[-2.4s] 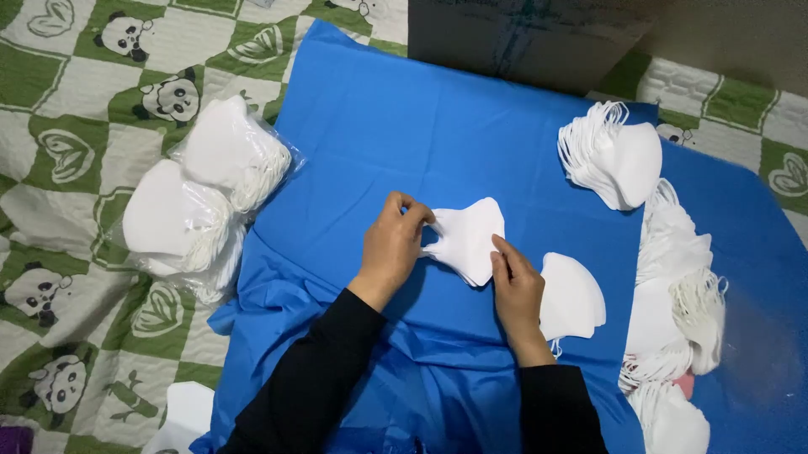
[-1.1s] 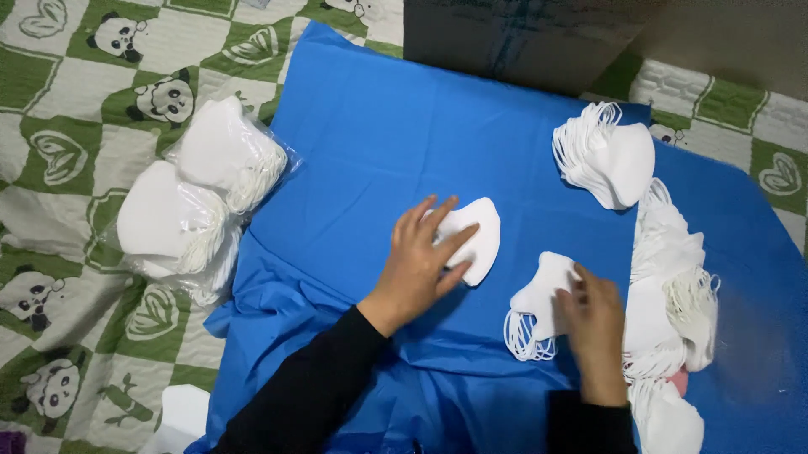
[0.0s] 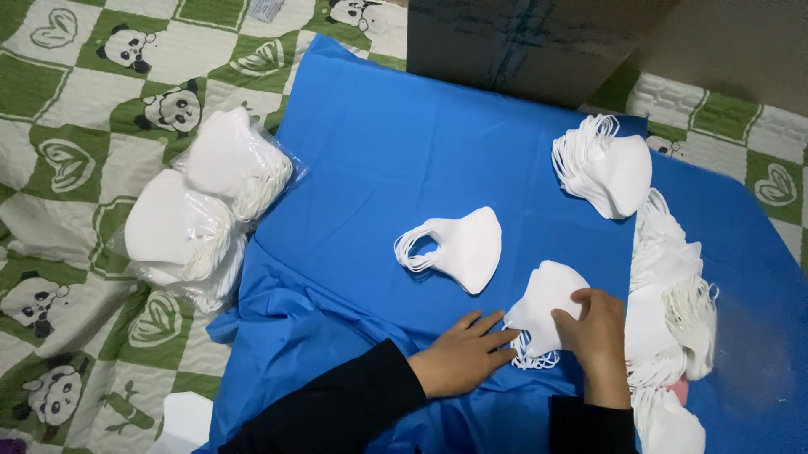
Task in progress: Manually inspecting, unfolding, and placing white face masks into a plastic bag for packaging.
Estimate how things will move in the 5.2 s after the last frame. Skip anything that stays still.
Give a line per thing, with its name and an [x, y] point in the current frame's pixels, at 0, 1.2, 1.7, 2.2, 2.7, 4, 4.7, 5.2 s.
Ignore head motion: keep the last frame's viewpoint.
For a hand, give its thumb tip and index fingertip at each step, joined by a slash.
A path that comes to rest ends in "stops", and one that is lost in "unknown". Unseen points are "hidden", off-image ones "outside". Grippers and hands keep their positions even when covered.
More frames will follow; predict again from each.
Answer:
white face mask: [545, 304] [530, 290] [498, 260] [482, 249] [477, 251] [465, 248] stops
left hand: [498, 366]/[514, 355] [493, 312]/[496, 304] [449, 250]/[451, 236] [430, 232]/[437, 222] [428, 233]/[433, 221] [417, 237]/[426, 221] [407, 232]/[422, 221] [454, 263]/[461, 225]
right hand: [556, 316]/[574, 301] [553, 310]/[550, 290] [527, 280]/[541, 246] [513, 265]/[521, 238] [504, 268]/[508, 243] [492, 261]/[490, 242] [490, 262]/[489, 242] [556, 304]/[577, 273]

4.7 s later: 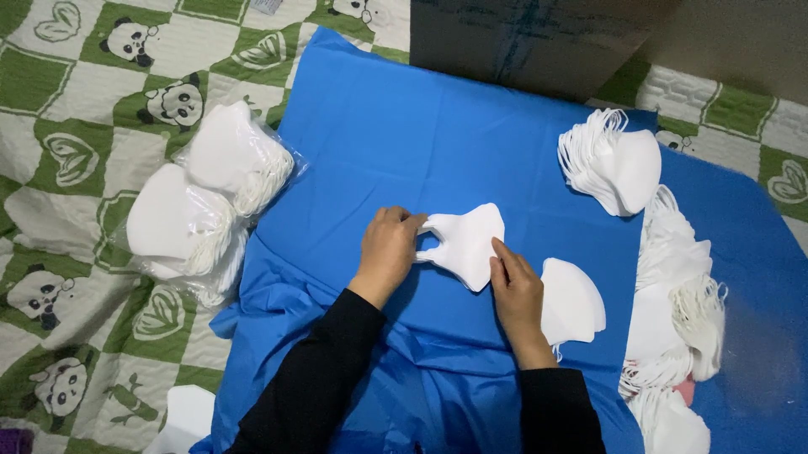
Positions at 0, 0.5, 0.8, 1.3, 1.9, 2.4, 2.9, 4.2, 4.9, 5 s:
white face mask: [571, 299] [571, 299] [571, 299] [551, 296] [548, 301] [532, 300] [490, 256] [471, 244] stops
left hand: [411, 230]/[426, 219] [458, 261]/[466, 223] [507, 355]/[526, 339] [501, 365]/[523, 348] [499, 363]/[519, 348] [501, 309]/[499, 303] [439, 235]/[440, 223] [415, 231]/[423, 215] [419, 235]/[417, 212] [424, 237]/[417, 206]
right hand: [494, 260]/[494, 240] [562, 303]/[583, 271] [560, 316]/[585, 286] [559, 316]/[586, 294] [574, 310]/[583, 295] [568, 308]/[575, 278] [515, 273]/[523, 247] [493, 259]/[495, 240] [515, 259]/[522, 235] [552, 278]/[557, 258]

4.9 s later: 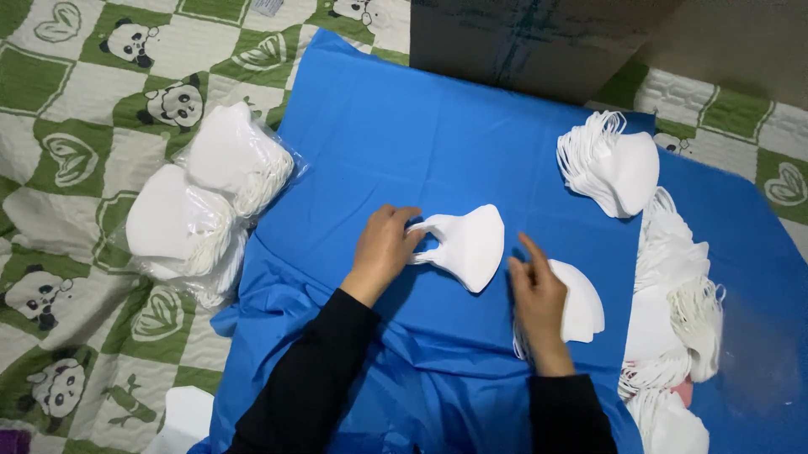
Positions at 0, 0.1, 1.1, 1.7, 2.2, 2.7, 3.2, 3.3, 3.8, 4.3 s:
white face mask: [578, 300] [578, 300] [578, 300] [578, 300] [552, 304] [537, 316] [498, 254] [489, 254] [474, 248] [467, 247]
left hand: [419, 237]/[417, 213] [424, 239]/[416, 207] [498, 352]/[509, 336] [496, 351]/[506, 336] [499, 349]/[509, 334] [503, 318]/[513, 287] [434, 243]/[453, 241] [426, 239]/[447, 242] [418, 231]/[431, 238] [413, 235]/[423, 239]
right hand: [514, 261]/[521, 237] [550, 280]/[556, 260] [565, 319]/[588, 289] [564, 321]/[589, 291] [565, 319]/[587, 302] [573, 314]/[577, 290] [529, 271]/[538, 243] [521, 272]/[527, 244] [501, 265]/[506, 238] [495, 266]/[498, 242]

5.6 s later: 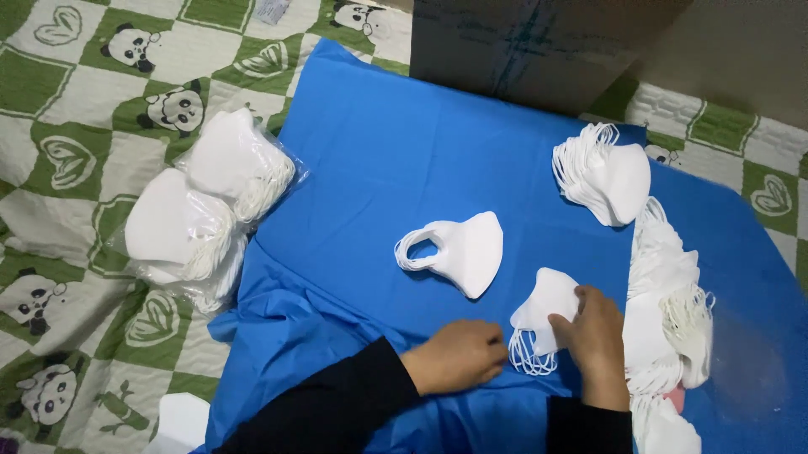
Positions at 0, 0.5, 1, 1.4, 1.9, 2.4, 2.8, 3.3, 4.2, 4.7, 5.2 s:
white face mask: [548, 304] [550, 307] [534, 312] [507, 277] [480, 254] [472, 253] stops
left hand: [496, 368]/[498, 356] [508, 370]/[524, 352] [496, 320]/[496, 314] [451, 269]/[464, 245] [420, 240]/[432, 247] [416, 238]/[423, 244] [412, 241]/[421, 246] [410, 239]/[419, 244] [496, 329]/[494, 325] [492, 309]/[491, 313] [493, 327]/[494, 323]
right hand: [553, 321]/[580, 294] [578, 319]/[577, 312] [564, 314]/[568, 300] [537, 297]/[552, 261] [501, 271]/[505, 250] [495, 270]/[495, 251] [492, 269]/[492, 249] [491, 270]/[489, 250] [558, 312]/[578, 292] stops

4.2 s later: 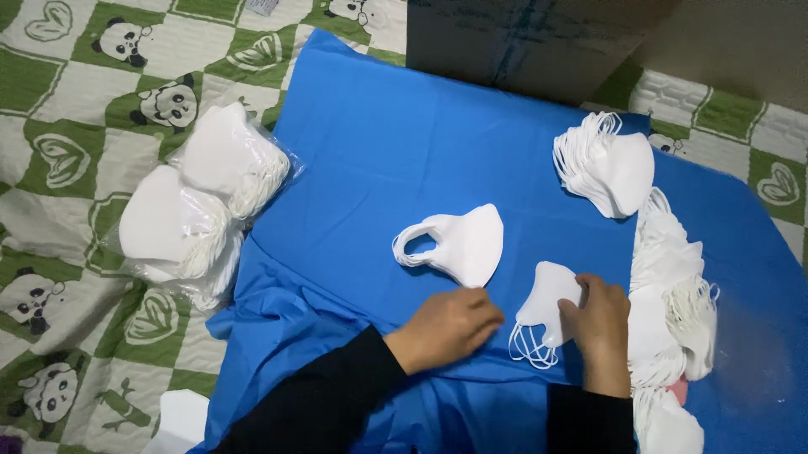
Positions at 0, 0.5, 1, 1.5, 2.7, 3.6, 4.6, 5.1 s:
thin bunch of white masks: [549, 298] [551, 297] [552, 299] [599, 260] [495, 124] stops
thick stack of white masks: [607, 165] [607, 165] [607, 165] [607, 165] [618, 162] [616, 165] [588, 306] [590, 304]
left hand: [496, 322]/[495, 318] [493, 301]/[491, 306] [494, 320]/[495, 315] [495, 339]/[505, 332] [501, 343]/[512, 336] [501, 344]/[511, 336] [499, 335]/[505, 326] [496, 331]/[506, 322]
right hand: [560, 303]/[581, 282] [561, 302]/[586, 280] [560, 305]/[584, 286] [632, 276]/[649, 261] [624, 193]/[669, 184] [615, 195]/[629, 198] [590, 298]/[592, 266] [545, 316]/[580, 285]

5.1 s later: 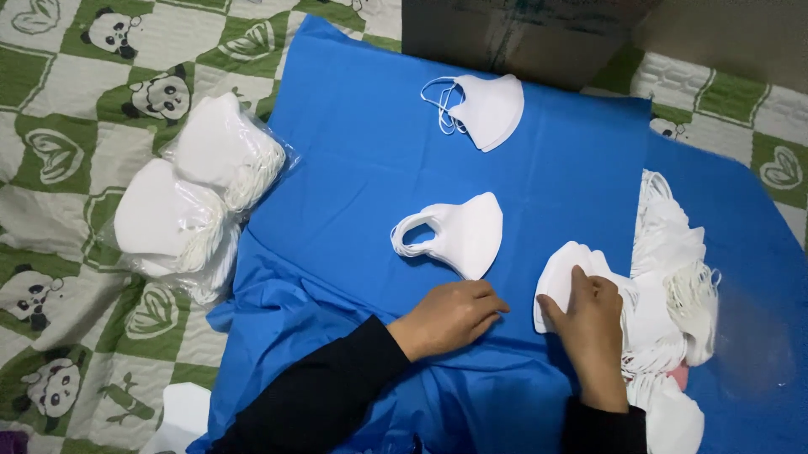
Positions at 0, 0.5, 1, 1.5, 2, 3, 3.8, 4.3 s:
white face mask: hidden hidden hidden [583, 290] [589, 293] [590, 293] [522, 303] [489, 235]
left hand: [493, 317]/[503, 308] [495, 322]/[505, 312] [495, 326]/[505, 318] [494, 326]/[504, 318] [494, 327]/[505, 318] [497, 328]/[506, 320] [477, 284]/[480, 207] [432, 228]/[435, 206]
right hand: [543, 302]/[578, 271] [553, 302]/[565, 264] [552, 303]/[561, 257] [559, 298]/[572, 268] [582, 308]/[586, 272] [581, 299]/[610, 257] [547, 328]/[544, 284] [515, 252]/[533, 224]

